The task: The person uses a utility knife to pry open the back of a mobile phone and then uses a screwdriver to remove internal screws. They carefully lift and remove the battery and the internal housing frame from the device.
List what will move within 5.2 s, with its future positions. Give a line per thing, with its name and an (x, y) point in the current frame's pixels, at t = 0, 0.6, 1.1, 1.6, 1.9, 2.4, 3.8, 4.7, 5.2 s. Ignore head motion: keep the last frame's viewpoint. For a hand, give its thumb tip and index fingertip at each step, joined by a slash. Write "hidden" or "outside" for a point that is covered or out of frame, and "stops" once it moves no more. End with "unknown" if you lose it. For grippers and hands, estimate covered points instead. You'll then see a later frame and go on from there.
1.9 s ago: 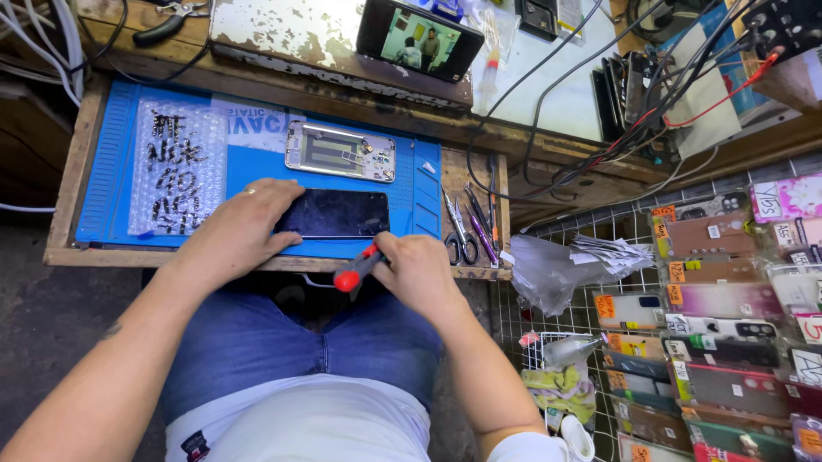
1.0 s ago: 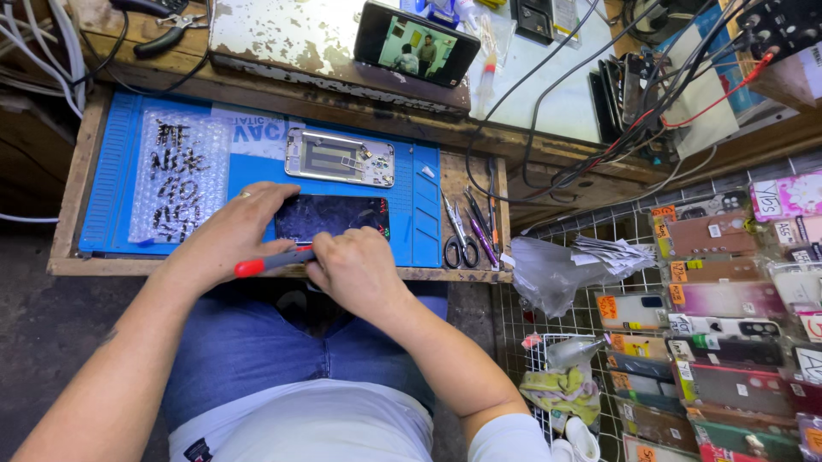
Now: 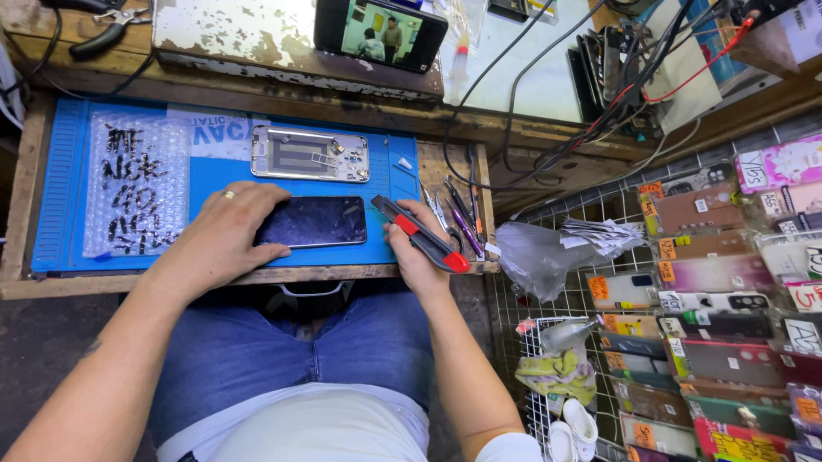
red and black utility knife: (419, 234) (406, 237) (403, 241) (401, 246) (395, 253) (395, 265) (397, 255) (399, 270) (402, 285)
left hand: (286, 252)/(286, 195) (279, 251)/(279, 188) (280, 253)/(280, 192) (279, 253)/(275, 189) (283, 254)/(276, 191) (284, 252)/(277, 192) (281, 256)/(279, 197) (286, 255)/(278, 196) (308, 264)/(294, 198)
right hand: (393, 227)/(398, 205) (382, 228)/(386, 207) (380, 232)/(387, 208) (380, 235)/(387, 211) (376, 241)/(383, 216) (375, 253)/(385, 227) (379, 245)/(387, 220) (377, 261)/(388, 235) (377, 273)/(390, 248)

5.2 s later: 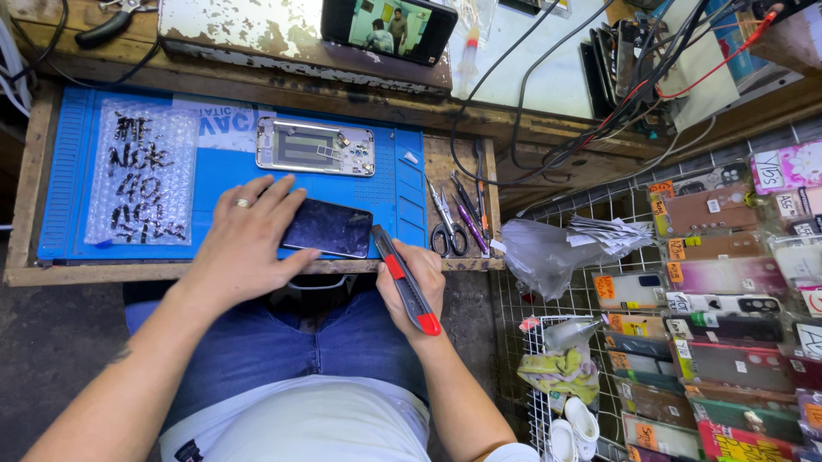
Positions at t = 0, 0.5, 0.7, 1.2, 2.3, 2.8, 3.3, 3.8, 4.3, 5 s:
red and black utility knife: (406, 280) (410, 277) (403, 261) (399, 262) (405, 264) (404, 262) (404, 264) (402, 266) (404, 274) (407, 289)
right hand: (381, 267)/(395, 243) (388, 260)/(404, 237) (381, 249)/(396, 224) (378, 251)/(390, 225) (383, 253)/(395, 227) (382, 251)/(393, 224) (381, 253)/(393, 225) (381, 255)/(392, 229) (382, 263)/(394, 237) (384, 277)/(395, 252)

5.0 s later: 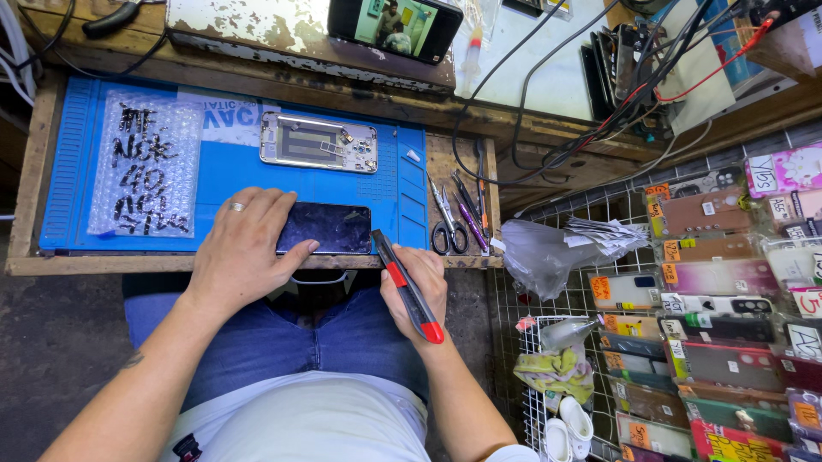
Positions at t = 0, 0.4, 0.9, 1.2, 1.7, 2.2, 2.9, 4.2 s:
red and black utility knife: (407, 286) (409, 294) (410, 291) (409, 303) (407, 301) (372, 297) (340, 311) (364, 262)
black phone screen panel: (320, 228) (320, 230) (295, 226) (295, 226) (326, 228) (312, 228) (312, 229) (337, 211)
left hand: (310, 245)/(291, 194) (310, 247)/(291, 195) (360, 259)/(359, 216) (360, 259)/(355, 220) (315, 255)/(325, 195) (279, 257)/(276, 189) (287, 254)/(278, 195) (293, 253)/(290, 200)
right hand: (384, 274)/(395, 249) (385, 282)/(395, 256) (384, 280)/(396, 252) (384, 291)/(395, 264) (381, 287)/(393, 264) (359, 277)/(381, 282) (339, 284)/(358, 279) (364, 240)/(384, 234)

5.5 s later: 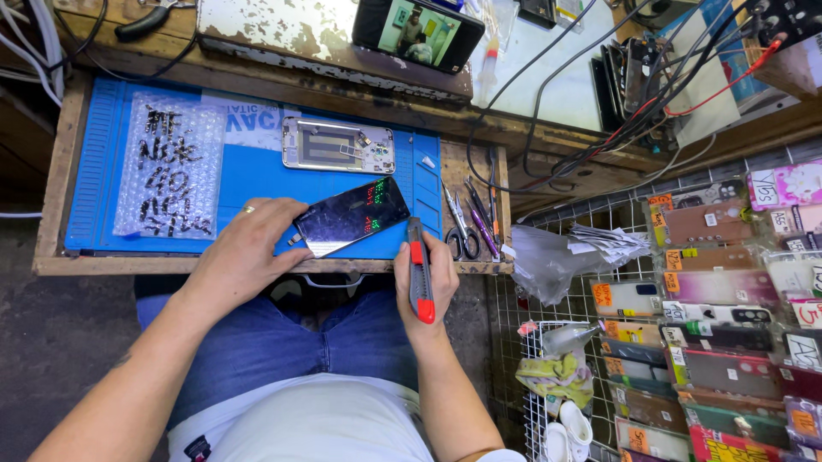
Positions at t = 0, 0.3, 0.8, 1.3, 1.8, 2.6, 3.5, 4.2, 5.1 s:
red and black utility knife: (420, 269) (416, 272) (385, 285) (354, 307) (334, 318) (423, 230) (432, 218) (371, 173) (469, 249)
black phone screen panel: (351, 216) (353, 215) (355, 215) (356, 215) (353, 215) (350, 212) (333, 225) stops
left hand: (305, 256)/(303, 208) (307, 256)/(305, 208) (310, 257)/(308, 210) (310, 253)/(309, 210) (300, 233)/(305, 207) (320, 253)/(317, 193) (303, 245)/(288, 177) (288, 250)/(268, 185) (313, 150)/(317, 119)
right hand: (405, 245)/(424, 232) (403, 246)/(421, 235) (376, 259)/(393, 244) (345, 277)/(359, 262) (318, 293)/(334, 271) (405, 213)/(417, 187) (399, 214)/(403, 185) (342, 191)/(334, 167) (444, 248)/(447, 228)

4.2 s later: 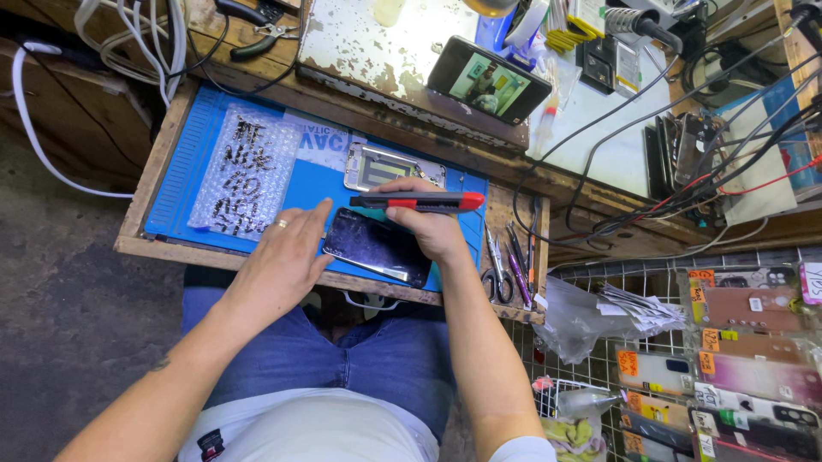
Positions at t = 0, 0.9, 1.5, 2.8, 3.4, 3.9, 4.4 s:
red and black utility knife: (417, 201) (501, 289) (505, 284) (514, 285) (510, 285) (505, 285) (472, 240)
black phone screen panel: (376, 248) (376, 247) (372, 244) (389, 227) (390, 223) (374, 244) (378, 244)
left hand: (328, 262)/(323, 198) (369, 172)/(378, 145) (328, 255)/(347, 206) (353, 220)/(351, 184) (351, 214)/(343, 194) (334, 262)/(342, 205) (336, 264)/(332, 198)
right hand: (387, 213)/(383, 190) (476, 283)/(481, 265) (485, 278)/(487, 260) (496, 281)/(491, 267) (490, 278)/(488, 265) (482, 276)/(483, 261) (440, 239)/(446, 219)

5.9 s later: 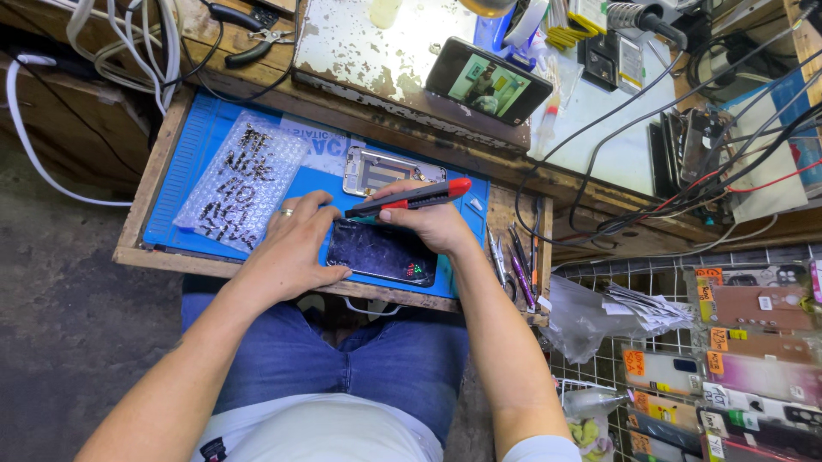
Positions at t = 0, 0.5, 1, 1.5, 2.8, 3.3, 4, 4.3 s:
red and black utility knife: (410, 198) (412, 202) (413, 203) (430, 209) (488, 235) (494, 246) (481, 287) (475, 279)
right hand: (381, 216)/(376, 199) (385, 220)/(381, 200) (387, 219)/(383, 199) (404, 225)/(400, 206) (462, 245)/(459, 227) (466, 247)/(468, 233) (455, 267)/(466, 257) (450, 263)/(460, 252)

